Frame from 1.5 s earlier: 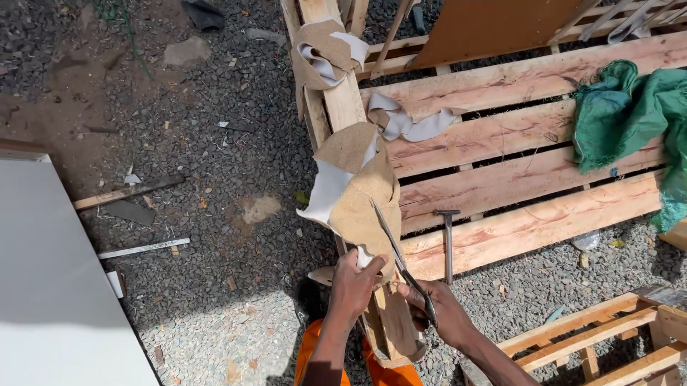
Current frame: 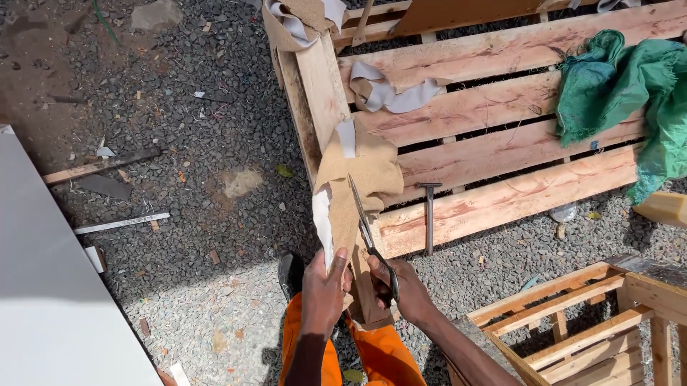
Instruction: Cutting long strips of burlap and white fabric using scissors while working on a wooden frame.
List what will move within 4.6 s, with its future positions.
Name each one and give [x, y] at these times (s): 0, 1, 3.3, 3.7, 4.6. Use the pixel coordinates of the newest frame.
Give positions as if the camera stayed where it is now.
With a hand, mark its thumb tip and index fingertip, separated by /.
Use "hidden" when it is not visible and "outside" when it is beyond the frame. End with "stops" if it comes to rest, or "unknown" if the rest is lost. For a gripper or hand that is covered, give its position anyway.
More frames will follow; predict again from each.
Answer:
black-handled scissors: [371, 244] [347, 242] [325, 209] [332, 233] [298, 176]
large white and burlap fabric piece: [356, 177] [340, 187] hidden [335, 181] [345, 175]
left hand: [342, 251]/[318, 248] [307, 257]/[308, 262] unknown
right hand: [371, 259]/[382, 294] [334, 255]/[360, 283] [328, 244]/[329, 251] [326, 250]/[328, 282] [290, 194]/[305, 221]

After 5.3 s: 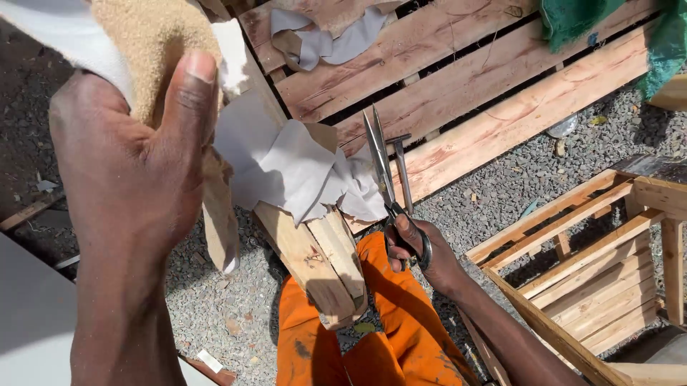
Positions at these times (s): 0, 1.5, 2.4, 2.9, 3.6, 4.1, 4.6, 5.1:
black-handled scissors: [391, 198] [487, 120] [343, 192] [377, 310] [207, 238] [397, 284] [377, 280] [415, 268]
large white and burlap fabric piece: [292, 166] [429, 175] [119, 227] [187, 328] [201, 157] [249, 192] [282, 221] [308, 224]
burlap offcut with white backing: [156, 54] [121, 21] [121, 21] [121, 21] hidden hidden hidden hidden
narrow burlap and white strip: hidden [375, 147] [377, 126] stops
left hand: [194, 66]/[154, 121] [418, 246]/[391, 204] outside outside outside [290, 319]/[282, 343] [320, 333]/[320, 356] [339, 324]/[318, 313]
right hand: [397, 221]/[398, 254] [464, 176]/[460, 170] [348, 260]/[347, 246] outside/[408, 374] [168, 313]/[199, 292] [353, 312]/[375, 308] [365, 310]/[379, 302] [391, 303]/[407, 290]

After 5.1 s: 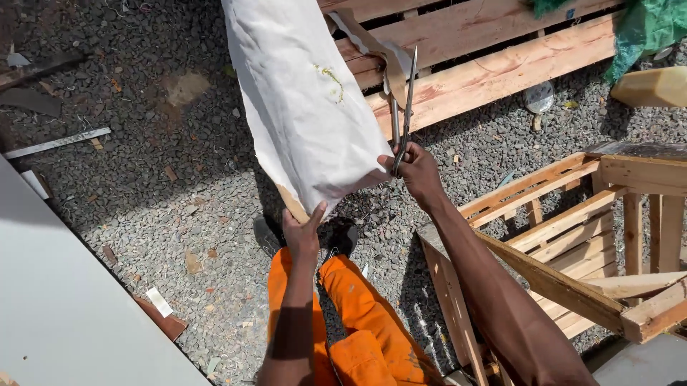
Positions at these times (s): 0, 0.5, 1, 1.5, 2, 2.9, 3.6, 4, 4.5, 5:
black-handled scissors: [407, 123] [419, 119] [402, 294] [404, 359] [406, 376] [384, 356] [383, 350] [377, 345] [370, 343] [365, 322]
large white and burlap fabric piece: [301, 102] [295, 95] [284, 101] [307, 160] [304, 152] [307, 158] [312, 177] [306, 152] [304, 155] [315, 178]
left hand: [320, 207]/[297, 208] [306, 235]/[300, 239] [336, 268]/[312, 263] [335, 286]/[313, 280] [357, 311]/[336, 304] [356, 316]/[346, 314] [368, 327]/[366, 335] [350, 319]/[345, 315] [340, 318]/[340, 322] [350, 316]/[341, 342]
right hand: [379, 162]/[395, 157] [395, 167]/[404, 159] [395, 315]/[401, 325] [402, 383]/outside outside [388, 383]/outside [387, 375]/outside [378, 370]/outside [376, 367]/outside [372, 345]/[389, 364]

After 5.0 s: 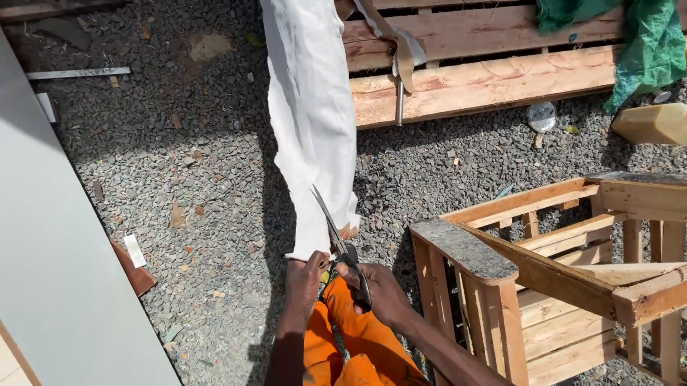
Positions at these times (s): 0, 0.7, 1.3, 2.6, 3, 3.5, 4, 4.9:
black-handled scissors: [340, 244] [337, 215] [318, 179] [302, 164] [299, 139] [282, 101] [279, 73] [254, 6]
large white and burlap fabric piece: [315, 113] [309, 104] [317, 82] [298, 42] [294, 29] [311, 40] [314, 27] [311, 19]
left hand: [326, 255]/[312, 278] [329, 266]/[319, 296] [341, 268]/[327, 273] [309, 170]/[305, 163] [307, 182]/[307, 167] [327, 217]/[323, 195] [333, 212]/[325, 195] [346, 208]/[340, 196]
right hand: [344, 268]/[358, 294] [343, 232]/[358, 264] [322, 197]/[332, 226] [301, 182]/[325, 208] [299, 140]/[318, 179] [290, 106]/[314, 148] [279, 84]/[306, 113] [256, 6]/[278, 55]

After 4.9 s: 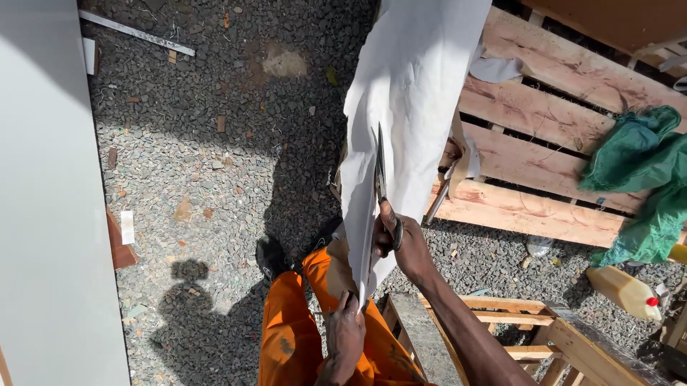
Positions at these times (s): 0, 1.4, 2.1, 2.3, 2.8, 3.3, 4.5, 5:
black-handled scissors: [381, 191] [386, 154] [391, 99] [393, 90] [380, 78] outside [424, 133] [424, 120]
large white and burlap fabric piece: [403, 123] [416, 84] [405, 94] [410, 91] [393, 144] [508, 83] [431, 125] [438, 79]
left hand: [360, 317]/[359, 301] [370, 188]/[354, 204] [351, 238]/[343, 235] [365, 229]/[346, 238] [375, 238]/[351, 256] [448, 262]/[418, 265] [489, 20]/outside outside
right hand: [386, 204]/[382, 239] [383, 168]/[386, 207] [390, 113]/[396, 154] [394, 101]/[385, 141] [389, 70]/[382, 119] outside/[577, 78] [416, 148]/[423, 178] [419, 140]/[425, 174]

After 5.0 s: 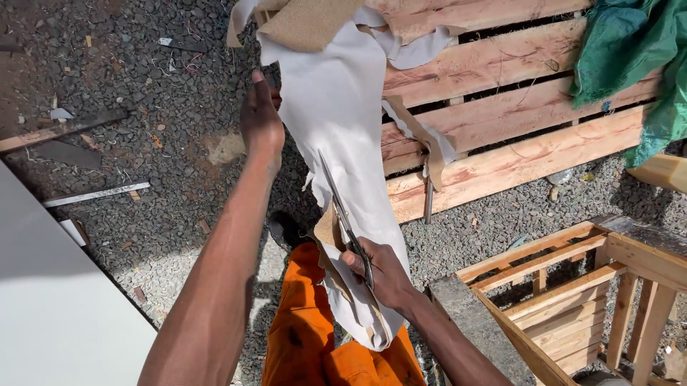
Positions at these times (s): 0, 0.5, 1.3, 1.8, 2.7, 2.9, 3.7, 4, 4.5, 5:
black-handled scissors: [345, 220] [350, 242] [358, 228] [362, 212] [369, 204] [362, 197] [367, 197] [380, 223] [371, 194] [376, 187]
large white and burlap fabric piece: [343, 161] [345, 162] [350, 174] [353, 175] [346, 179] [349, 171] [346, 168] [352, 182] [352, 163] [350, 148]
left hand: [261, 75]/[272, 84] [336, 211]/[334, 222] [338, 226]/[330, 227] [343, 254]/[346, 245] [307, 44]/[297, 25] [282, 34]/[271, 26] [362, 218]/[335, 210] [315, 135]/[277, 110] [304, 64]/[293, 46] [362, 192]/[334, 174]
right hand: [344, 253]/[369, 267] [356, 271]/[349, 289] [362, 251]/[366, 286] [369, 234]/[370, 265] [366, 238]/[377, 258] [360, 232]/[369, 253] [378, 230]/[380, 253] [384, 252]/[395, 273] [371, 225]/[379, 248] [382, 215]/[386, 237]

